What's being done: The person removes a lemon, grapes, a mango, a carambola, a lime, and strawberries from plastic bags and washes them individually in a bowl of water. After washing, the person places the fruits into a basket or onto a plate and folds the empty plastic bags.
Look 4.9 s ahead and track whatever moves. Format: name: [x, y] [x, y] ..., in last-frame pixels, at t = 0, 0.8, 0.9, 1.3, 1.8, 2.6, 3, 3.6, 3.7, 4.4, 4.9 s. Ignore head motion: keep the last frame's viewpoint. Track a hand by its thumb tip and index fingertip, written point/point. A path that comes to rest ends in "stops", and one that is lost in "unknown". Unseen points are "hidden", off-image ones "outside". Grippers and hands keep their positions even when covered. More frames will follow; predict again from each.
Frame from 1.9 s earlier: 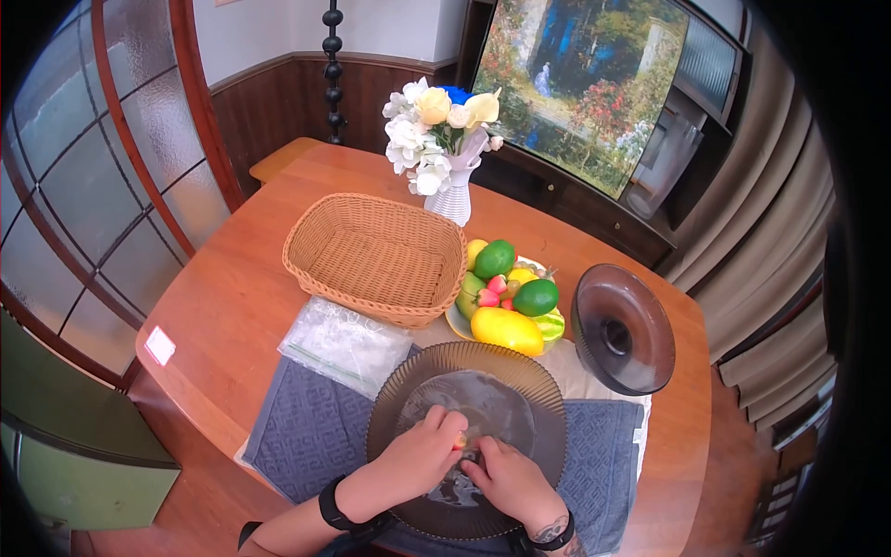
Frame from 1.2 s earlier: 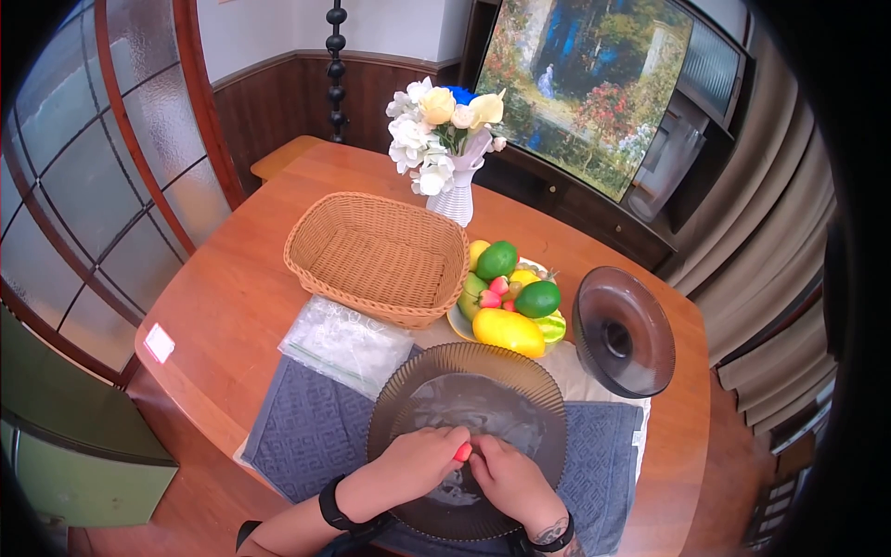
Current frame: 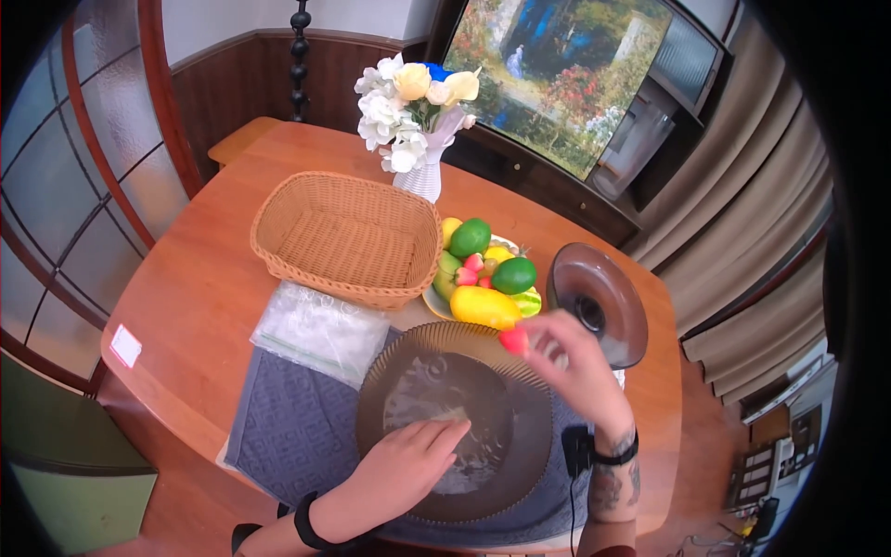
clear zip bag with green and yellow seal: [319, 331] [319, 331] [319, 331] [322, 330] [320, 342] [418, 310] [452, 273] [505, 300] [512, 308] [559, 358] [548, 344]
red strawberry: [514, 340] [487, 269] stops
left hand: [451, 459]/[466, 428] [327, 387]/[340, 353] [323, 382]/[339, 340] [327, 376]/[337, 344] [305, 339]/[309, 326] [223, 264]/[251, 260] [341, 232]/[367, 240] [407, 252]/[415, 257] [416, 269]/[418, 272] [389, 262]/[379, 259] [448, 335]/[440, 288]
right hand: [525, 359]/[524, 332] [506, 283]/[503, 271] [510, 307]/[503, 302] [526, 406]/[513, 401] [531, 417]/[521, 417] [515, 445]/[523, 350] [547, 426]/[527, 377] [624, 336]/[607, 335] [631, 333]/[615, 332] [634, 372]/[625, 357] [642, 372]/[633, 333]

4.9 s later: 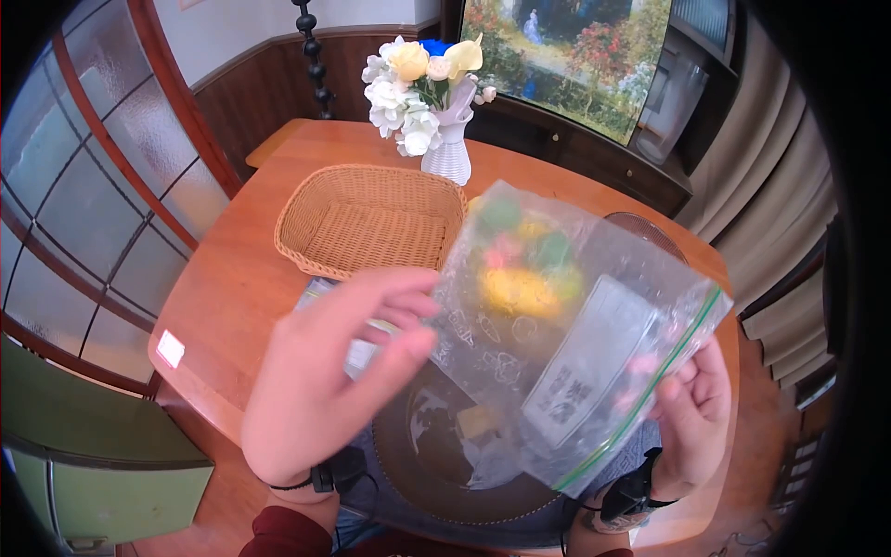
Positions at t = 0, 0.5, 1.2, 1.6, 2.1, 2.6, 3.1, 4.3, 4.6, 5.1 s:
clear zip bag with green and yellow seal: [564, 334] [573, 332] [606, 379] [604, 379] [586, 337] [583, 311] [596, 279] [550, 306] [562, 295] [581, 318]
left hand: [420, 329]/[415, 276] [538, 483]/[574, 357] [547, 475]/[593, 345] [549, 467]/[576, 336] [545, 480]/[584, 335] [529, 434]/[560, 327] [550, 424]/[573, 322] [547, 414]/[550, 385] [545, 420]/[551, 390] [540, 427]/[541, 403]
right hand: [679, 371]/[673, 319] [569, 424]/[575, 396] [524, 485]/[551, 439] [532, 458]/[549, 436] [505, 459]/[560, 414] [518, 438]/[554, 403] [521, 422]/[569, 372] [540, 415]/[572, 372] [559, 417]/[570, 389] [562, 421]/[566, 391]

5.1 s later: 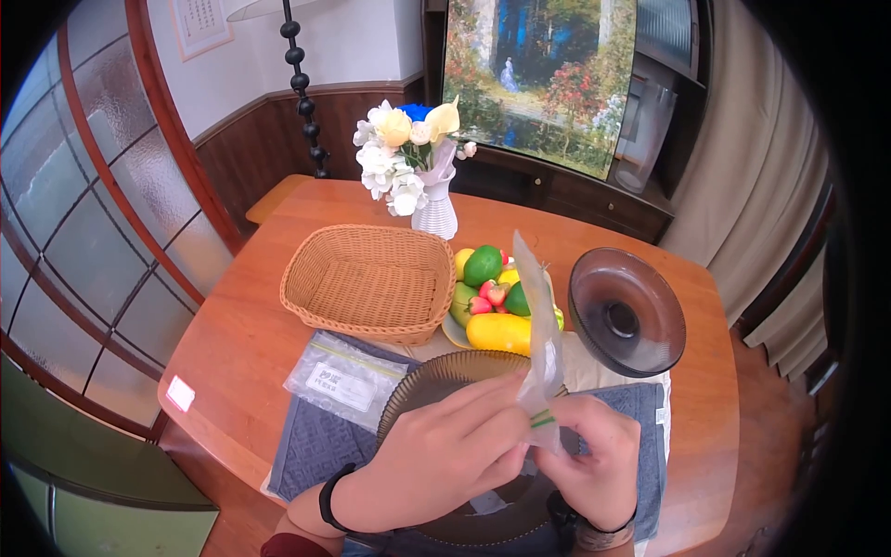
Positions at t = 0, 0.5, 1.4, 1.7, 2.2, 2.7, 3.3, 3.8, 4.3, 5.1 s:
clear zip bag with green and yellow seal: [540, 348] [525, 362] [559, 358] [482, 387] [515, 382] [505, 345] [506, 366] [505, 374] [502, 357] [535, 370]
left hand: [515, 442]/[511, 421] [507, 439]/[499, 432] [526, 438]/[500, 448] [495, 354]/[518, 358] [487, 373]/[499, 348] [467, 369]/[474, 322] [504, 428]/[494, 312] [460, 396]/[456, 311] [455, 383]/[467, 307] [497, 398]/[523, 378]
right hand: [535, 437]/[533, 410] [615, 368]/[616, 351] [642, 344]/[627, 311] [550, 415]/[531, 372] [582, 387]/[569, 352] [604, 348]/[609, 344] [582, 372]/[565, 361] [541, 411]/[525, 397] [543, 409]/[531, 386] [549, 412]/[549, 381]

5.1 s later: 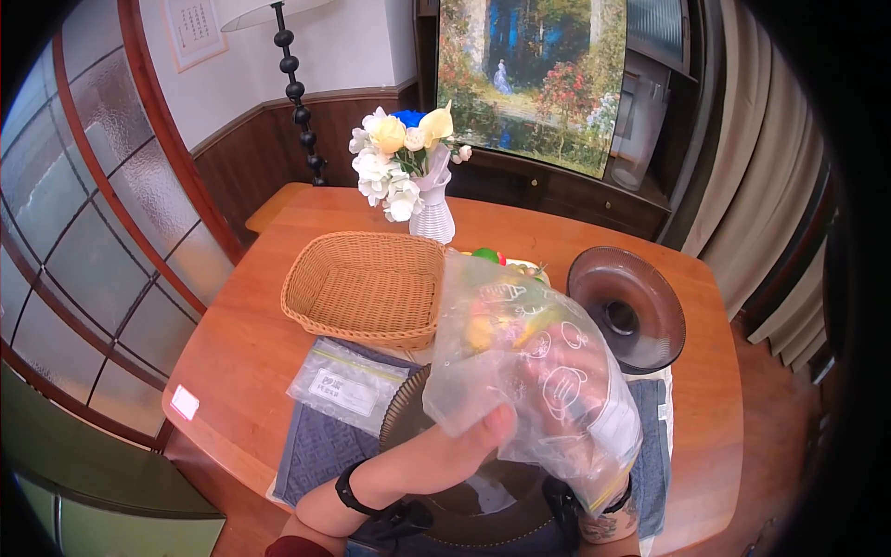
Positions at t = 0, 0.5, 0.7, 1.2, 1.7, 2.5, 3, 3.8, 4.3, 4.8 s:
clear zip bag with green and yellow seal: [532, 369] [564, 410] [573, 382] [561, 406] [560, 395] [583, 412] [570, 399] [450, 316] [479, 304] [415, 281]
left hand: [495, 398]/[521, 378] [546, 465]/[569, 420] [544, 452]/[547, 373] [520, 423]/[494, 315] [510, 365]/[486, 289] [550, 432]/[507, 336] [530, 381]/[518, 334] [364, 279]/[438, 270] [412, 292]/[479, 284] [340, 278]/[397, 259]
right hand: [547, 410]/[546, 379] [554, 398]/[558, 365] [549, 399]/[552, 364] [532, 413]/[538, 375] [532, 418]/[540, 378] [541, 398]/[556, 343] [520, 425]/[517, 364] [503, 432]/[482, 402] [517, 419]/[502, 394] [572, 334]/[572, 310]

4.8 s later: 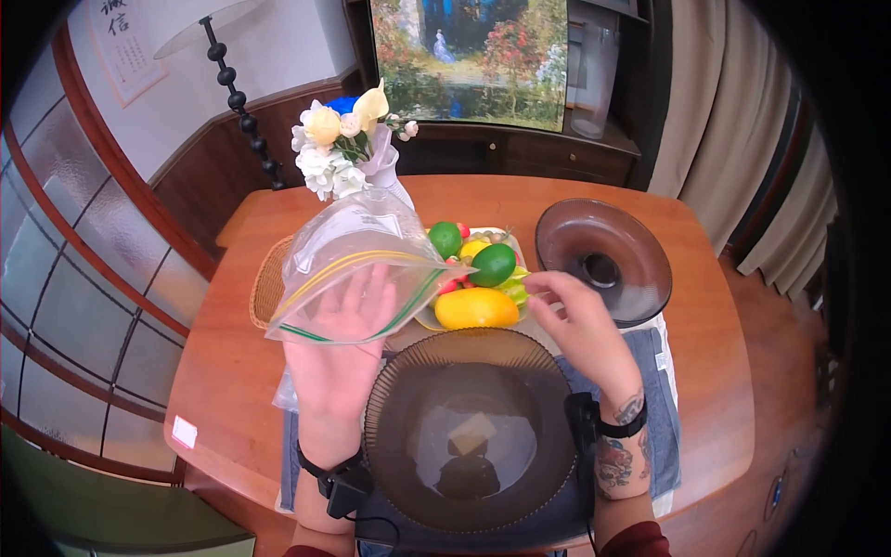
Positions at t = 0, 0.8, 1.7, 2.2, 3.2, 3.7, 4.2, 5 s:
clear zip bag with green and yellow seal: [362, 272] [318, 266] [312, 270] [314, 271] [347, 274] [356, 284] [349, 285] [364, 226]
red strawberry: hidden hidden hidden hidden [387, 315] [411, 313] [402, 304] [387, 291]
red strawberry with green leaves: hidden hidden hidden hidden [353, 314] [370, 305] [348, 307] [356, 297]
dark green lime: [491, 265] [491, 265] [491, 265] [491, 241] hidden hidden hidden hidden
left hand: [285, 284]/[340, 252] [262, 295]/[300, 264] [262, 294]/[302, 263] [261, 291]/[306, 263] [308, 284]/[355, 251] [320, 274]/[383, 248] [327, 278]/[377, 251] [316, 276]/[413, 265]
right hand: [543, 298]/[539, 272] [441, 285]/[458, 263] [448, 277]/[457, 266] [453, 265]/[460, 260] [383, 333]/[341, 292] [383, 326]/[383, 293] [362, 305]/[354, 259] [377, 206]/[384, 175]

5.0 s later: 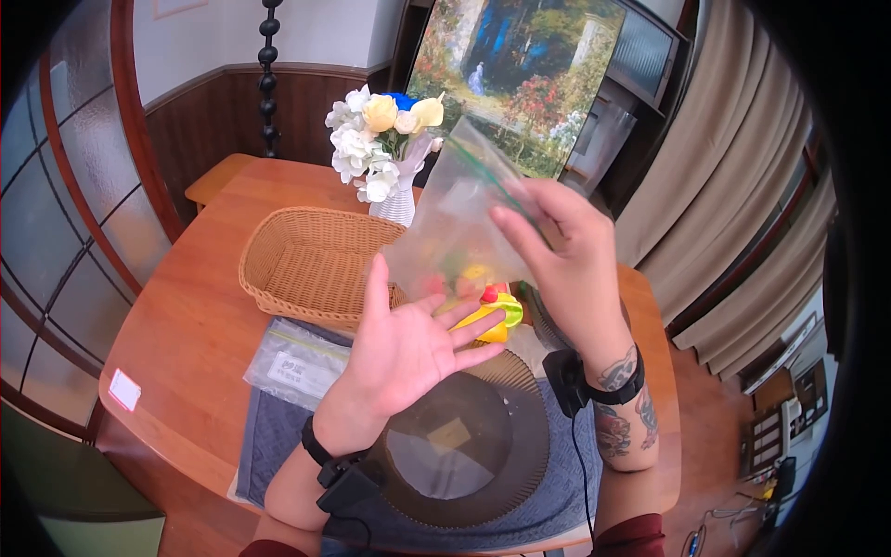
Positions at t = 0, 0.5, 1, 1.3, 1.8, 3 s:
clear zip bag with green and yellow seal: [457, 223] [446, 267] [443, 283] [432, 272] [384, 263] [398, 267]
red strawberry: [466, 285] hidden hidden hidden [402, 239] [419, 264]
red strawberry with green leaves: [432, 284] [402, 267] [389, 255] [383, 249] [374, 240] [393, 264]
small red strawberry: hidden hidden hidden hidden [497, 285] [370, 265]
left hand: [379, 254]/[468, 269] [346, 245]/[423, 239] [352, 246]/[458, 232] [359, 250]/[433, 240] [311, 239]/[367, 225] [340, 247]/[387, 235]
right hand: [498, 213]/[506, 190] [504, 327]/[504, 316] [448, 392]/[440, 370] [448, 383]/[431, 357] [490, 286]/[495, 271] [511, 216]/[507, 195]

